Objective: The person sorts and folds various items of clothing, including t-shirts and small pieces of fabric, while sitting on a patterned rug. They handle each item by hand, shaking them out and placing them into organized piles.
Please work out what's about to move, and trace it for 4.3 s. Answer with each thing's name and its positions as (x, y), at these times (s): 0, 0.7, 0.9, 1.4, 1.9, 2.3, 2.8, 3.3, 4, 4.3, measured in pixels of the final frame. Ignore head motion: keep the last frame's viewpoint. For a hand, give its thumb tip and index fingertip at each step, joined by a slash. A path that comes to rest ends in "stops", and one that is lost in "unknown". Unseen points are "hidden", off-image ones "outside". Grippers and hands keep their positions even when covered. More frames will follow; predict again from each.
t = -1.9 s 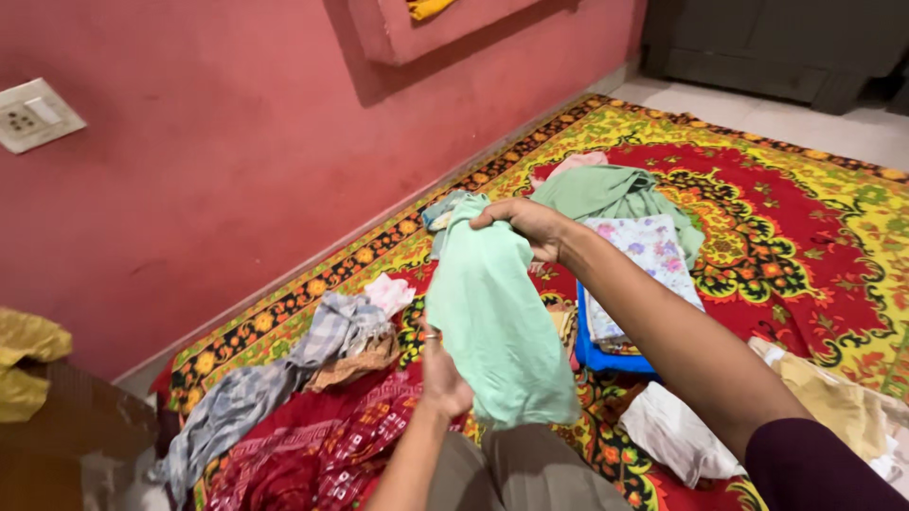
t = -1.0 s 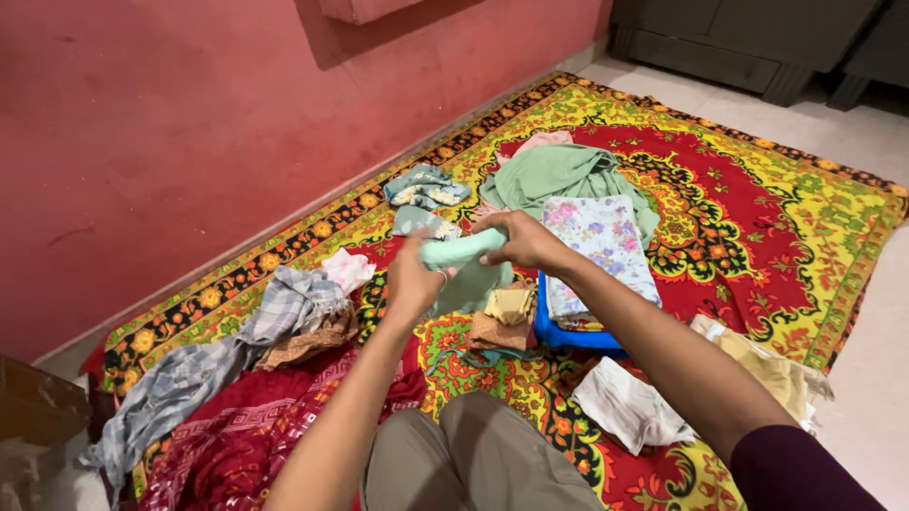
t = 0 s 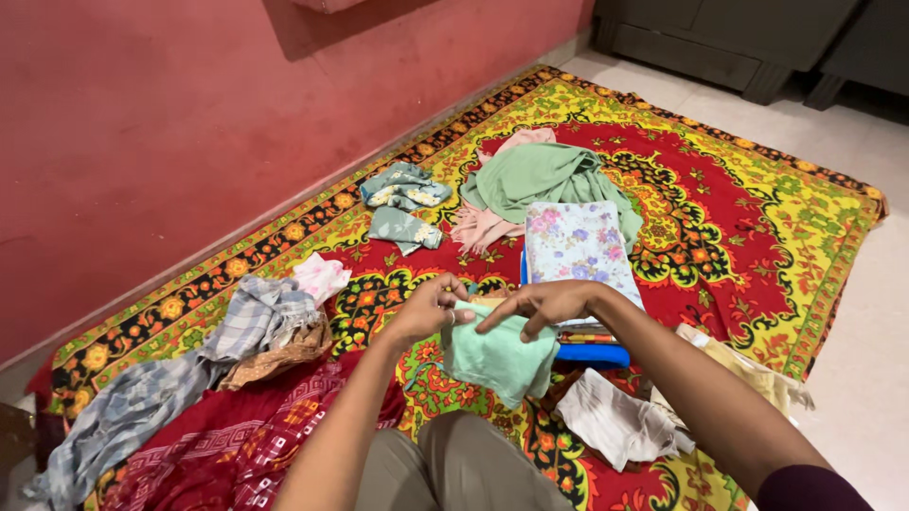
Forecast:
mint green small garment: (500, 352) (546, 218) (523, 292) (485, 343) (490, 336) (474, 333) (487, 340) stops
white garment with pink flowers: (322, 275) (322, 275) (322, 275) (322, 275) (322, 275) (322, 275) (272, 295) (248, 300) (343, 373) (381, 326)
left hand: (471, 316)/(464, 298) (444, 311)/(443, 298) (470, 306)/(441, 272) (473, 360)/(476, 335) (470, 387)/(474, 346) (345, 307)/(346, 295) (256, 322)/(249, 320) (212, 251)/(221, 238) (335, 310)/(357, 254) (327, 315)/(322, 247)
right hand: (529, 344)/(479, 332) (588, 227)/(540, 205) (570, 259)/(517, 239) (520, 308)/(466, 312) (460, 329)/(463, 302) (455, 327)/(457, 300) (457, 333)/(459, 307) (365, 313)/(378, 265) (335, 334)/(327, 314) (343, 268)/(329, 274)

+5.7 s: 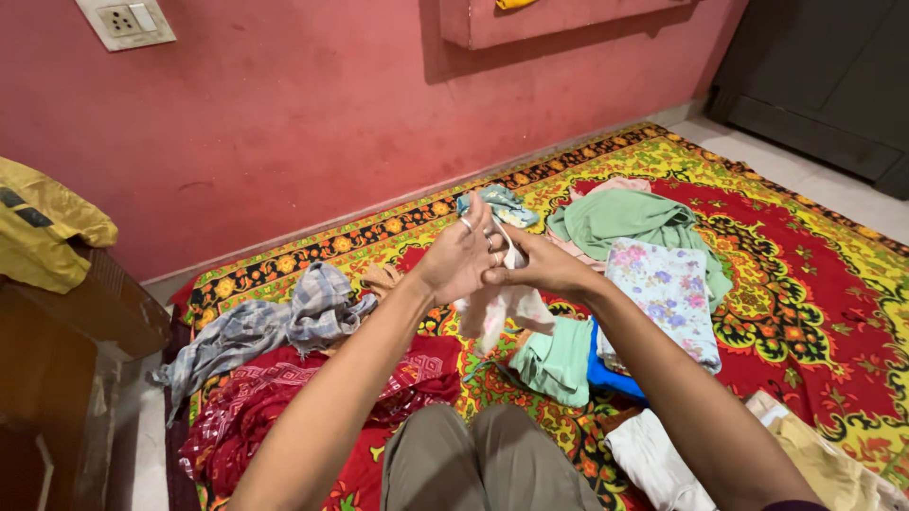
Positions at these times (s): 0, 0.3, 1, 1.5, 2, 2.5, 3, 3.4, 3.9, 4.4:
white garment with pink flowers: (500, 301) (509, 290) (502, 284) (500, 270) (493, 263) (514, 314) (531, 303) (557, 348) (544, 363) (560, 351)
left hand: (472, 199)/(509, 213) (497, 251)/(485, 224) (451, 287)/(457, 282) (506, 224)/(509, 230) (495, 247)/(512, 232) (442, 244)/(456, 223) (514, 305)/(526, 267) (540, 317)/(551, 313) (541, 330)/(536, 323) (486, 315)/(484, 304)
right hand: (491, 280)/(478, 233) (524, 251)/(493, 214) (561, 275)/(555, 270) (501, 248)/(497, 239) (520, 242)/(534, 195) (537, 313)/(508, 281) (525, 285)/(518, 279) (552, 322)/(547, 303) (558, 345)/(568, 332) (539, 346)/(555, 321)

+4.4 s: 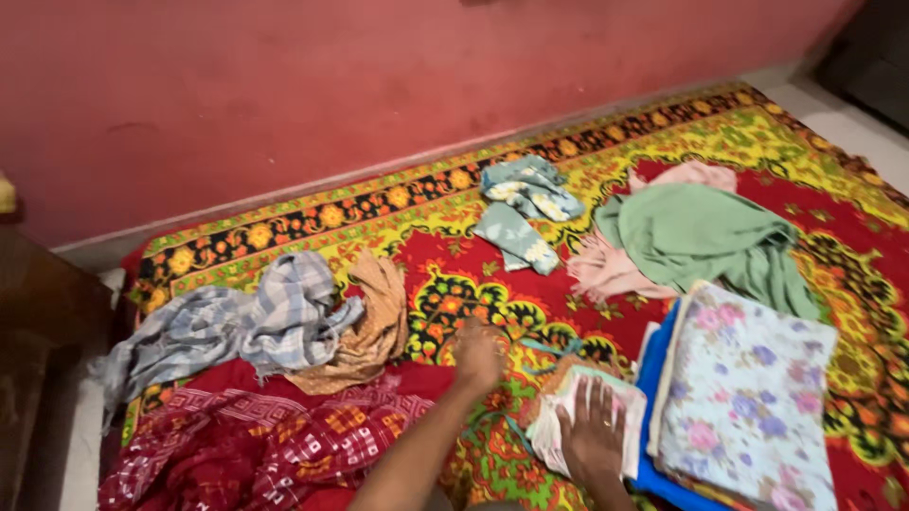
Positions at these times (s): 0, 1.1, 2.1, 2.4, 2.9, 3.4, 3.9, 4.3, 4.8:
white garment with pink flowers: (588, 422) (587, 452) stops
orange polka-dot cloth: (378, 295) (463, 294) (513, 360) (495, 378) (513, 384) (513, 327) (461, 386) (487, 382) (487, 335)
left hand: (494, 351)/(493, 333) (446, 294)/(457, 244) (518, 345)/(514, 339) (476, 350)/(501, 302) (423, 305)/(517, 322) (388, 321)/(399, 272) (516, 362)/(561, 344) (457, 360)/(460, 341) (376, 360)/(360, 349)
right hand: (559, 407)/(586, 375) (468, 358)/(502, 285) (574, 355)/(577, 291) (556, 329)/(542, 335) (545, 324)/(537, 325) (595, 371)/(565, 323) (539, 364)/(535, 316) (532, 375)/(543, 350) (600, 334)/(630, 331)

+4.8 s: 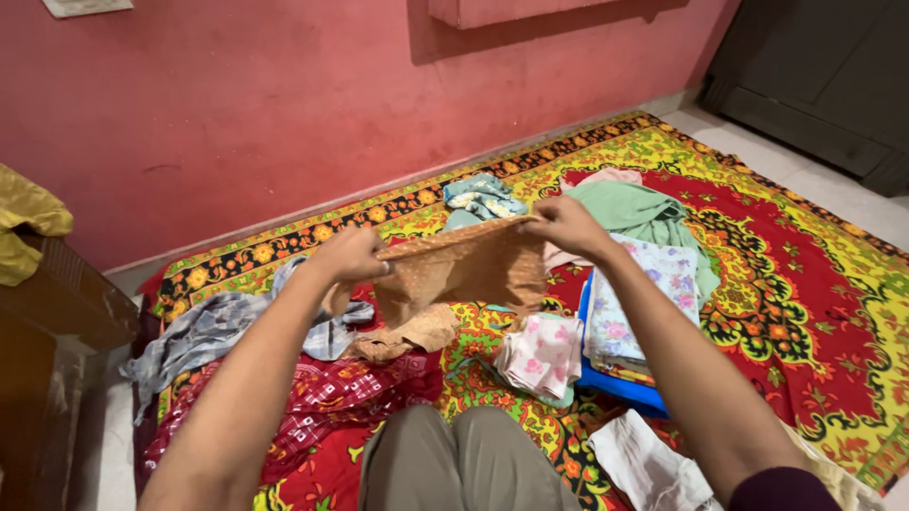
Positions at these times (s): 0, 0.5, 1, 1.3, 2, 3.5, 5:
orange polka-dot cloth: (457, 267) (464, 264) (426, 275) (445, 269) (440, 269) (443, 292) (453, 307)
left hand: (383, 267)/(372, 264) (338, 261)/(334, 263) (321, 240)/(328, 255) (409, 250)/(420, 245) (455, 232)/(466, 233) (364, 213)/(380, 194) (449, 270)/(448, 251)
right hand: (521, 233)/(541, 232) (572, 229)/(581, 237) (578, 206)/(572, 207) (478, 239)/(470, 238) (468, 252)/(473, 247) (474, 276)/(450, 259) (460, 350)/(466, 334)

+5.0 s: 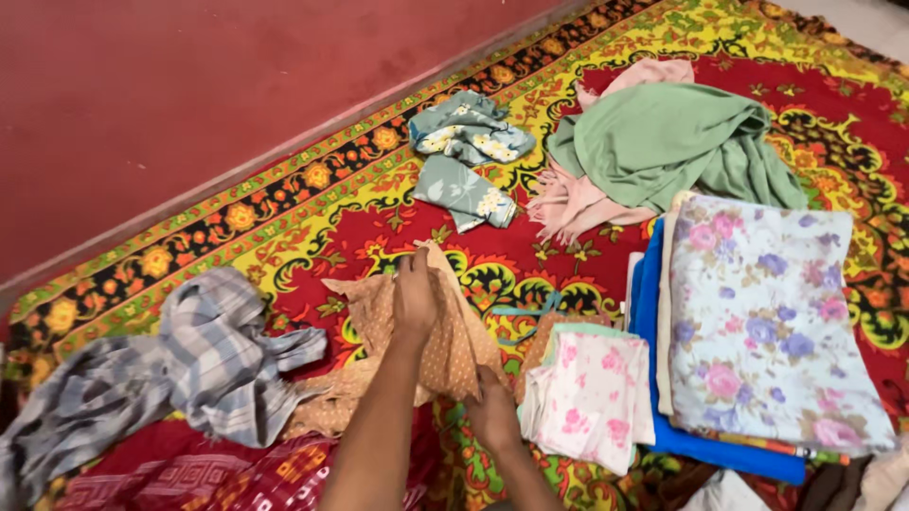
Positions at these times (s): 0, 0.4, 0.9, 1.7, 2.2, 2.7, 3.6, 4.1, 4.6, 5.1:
orange polka-dot cloth: (447, 334) (429, 315) (411, 341) (378, 304) (386, 303) (402, 302) (581, 396) outside stops
orange polka-dot cloth: (358, 362) (358, 362) (358, 362) (358, 362) (358, 362) (358, 362) (384, 377) (405, 382) (443, 383) (407, 368)
left hand: (433, 279)/(426, 249) (476, 373)/(461, 329) (480, 389)/(462, 350) (423, 365)/(402, 329) (429, 372)/(415, 350) (438, 408)/(422, 372) (442, 421)/(428, 401) (326, 373)/(366, 347) (384, 409)/(362, 374) (418, 414)/(438, 396)
right hand: (467, 394)/(473, 365) (483, 384)/(488, 365) (496, 382)/(506, 337) (467, 241)/(452, 244) (415, 354)/(417, 295) (438, 292)/(438, 283) (571, 406)/(571, 354) (473, 381)/(439, 376) (454, 384)/(458, 321) (389, 394)/(387, 315)

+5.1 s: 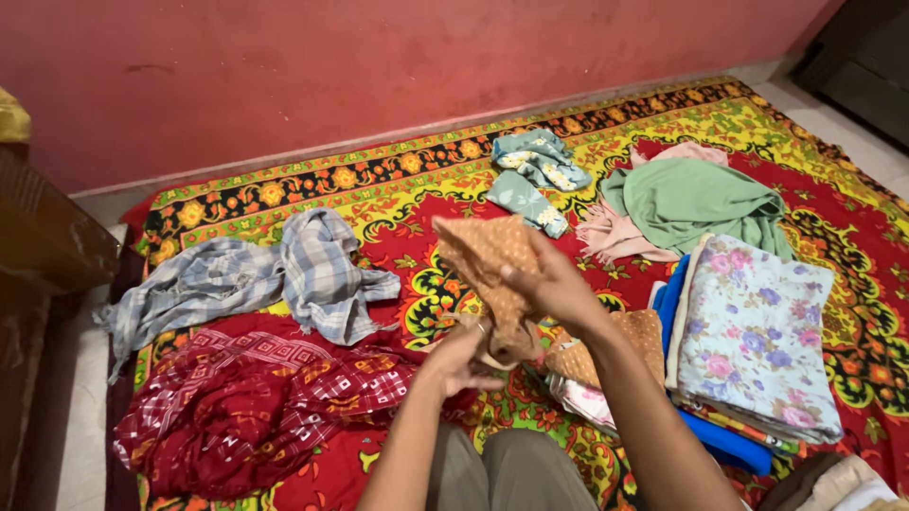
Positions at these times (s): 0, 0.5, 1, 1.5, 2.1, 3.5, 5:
orange polka-dot cloth: (493, 281) (472, 314) (480, 280) (489, 270) (486, 294) (547, 350) (476, 301)
left hand: (488, 319)/(497, 319) (417, 267)/(438, 257) (381, 244)/(397, 237) (384, 216)/(391, 211) (374, 242)/(390, 256) (524, 292)/(515, 276) (494, 373)/(487, 337)
right hand: (505, 269)/(511, 225) (549, 278)/(524, 280) (558, 261)/(559, 233) (613, 237)/(604, 222) (575, 259)/(562, 251) (503, 262)/(510, 271) (524, 290)/(526, 285)

